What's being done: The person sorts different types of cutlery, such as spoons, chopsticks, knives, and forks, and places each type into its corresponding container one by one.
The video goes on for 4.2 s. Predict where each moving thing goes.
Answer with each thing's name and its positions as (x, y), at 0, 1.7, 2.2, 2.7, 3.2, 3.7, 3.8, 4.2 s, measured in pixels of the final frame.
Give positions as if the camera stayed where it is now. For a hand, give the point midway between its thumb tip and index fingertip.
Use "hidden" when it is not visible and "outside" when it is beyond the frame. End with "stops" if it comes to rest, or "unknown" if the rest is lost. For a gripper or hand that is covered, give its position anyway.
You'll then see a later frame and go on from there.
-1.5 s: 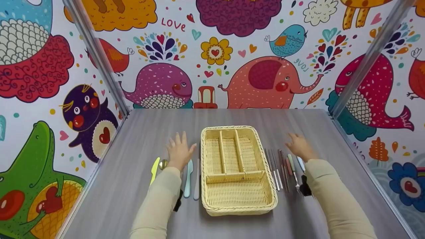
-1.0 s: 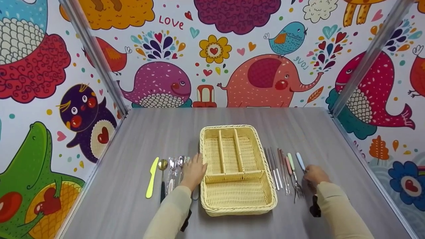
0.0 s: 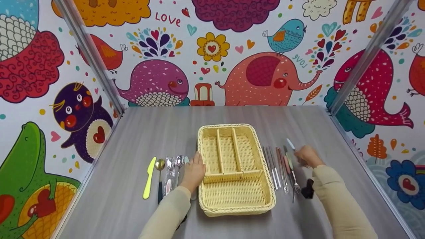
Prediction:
blue-handled fork: (296, 152) hidden (241, 154) stops
green-handled fork: (294, 174) (294, 174) (294, 174) (294, 174) (293, 172) (293, 172) (295, 168) (289, 149)

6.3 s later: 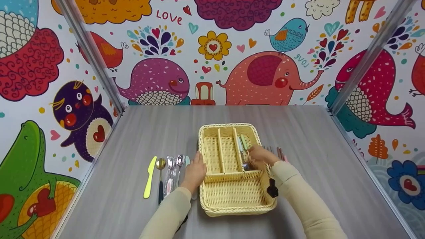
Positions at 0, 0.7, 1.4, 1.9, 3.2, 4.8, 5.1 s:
pink-handled fork: (286, 159) (286, 159) (291, 175) (292, 174) (256, 145) (251, 150) (251, 150)
rose-gold chopsticks: (281, 155) (281, 155) (281, 155) (281, 155) (281, 155) (281, 155) (281, 168)

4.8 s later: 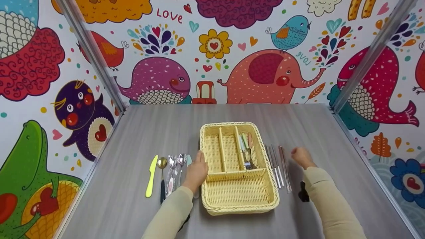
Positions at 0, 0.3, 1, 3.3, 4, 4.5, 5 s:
rose-gold chopsticks: (285, 168) (284, 167) (286, 162) (239, 203) stops

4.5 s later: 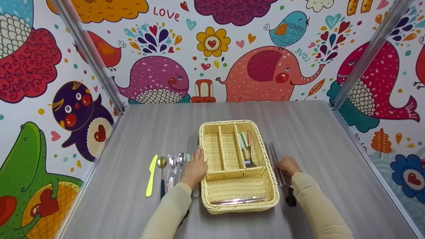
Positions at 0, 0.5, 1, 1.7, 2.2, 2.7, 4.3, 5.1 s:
silver chopsticks: (278, 164) (279, 164) (278, 145) (237, 184) (235, 196) stops
silver chopsticks: (274, 165) (274, 165) hidden hidden hidden hidden (273, 166) (246, 162)
right hand: (279, 169) (284, 169) (278, 154) (245, 184) (244, 197) unknown

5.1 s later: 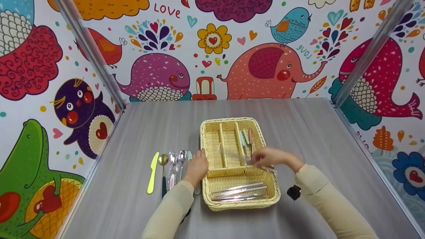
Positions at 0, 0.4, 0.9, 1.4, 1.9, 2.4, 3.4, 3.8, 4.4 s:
silver chopsticks: (247, 159) (239, 186) (238, 192) stops
yellow knife: (153, 173) (153, 173) (153, 173) (153, 173) (153, 173) (153, 173) (154, 172) (154, 165) (204, 137)
left hand: (204, 157) (204, 156) (204, 156) (204, 156) (204, 156) (185, 157) (154, 183) (153, 177) (205, 145)
right hand: (254, 167) (249, 188) (250, 197) unknown

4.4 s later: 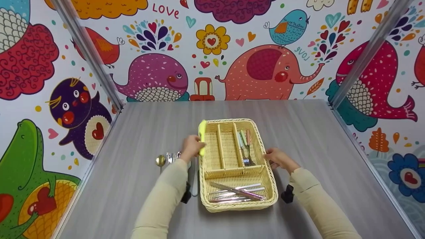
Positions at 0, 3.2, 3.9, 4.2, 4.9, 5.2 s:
yellow knife: (202, 138) (216, 150) stops
gold spoon with dark handle: (161, 169) (161, 170) (204, 141) (211, 147) (215, 149) (216, 148)
left hand: (203, 146) (161, 177) (202, 149) (210, 153) (216, 162) (216, 166)

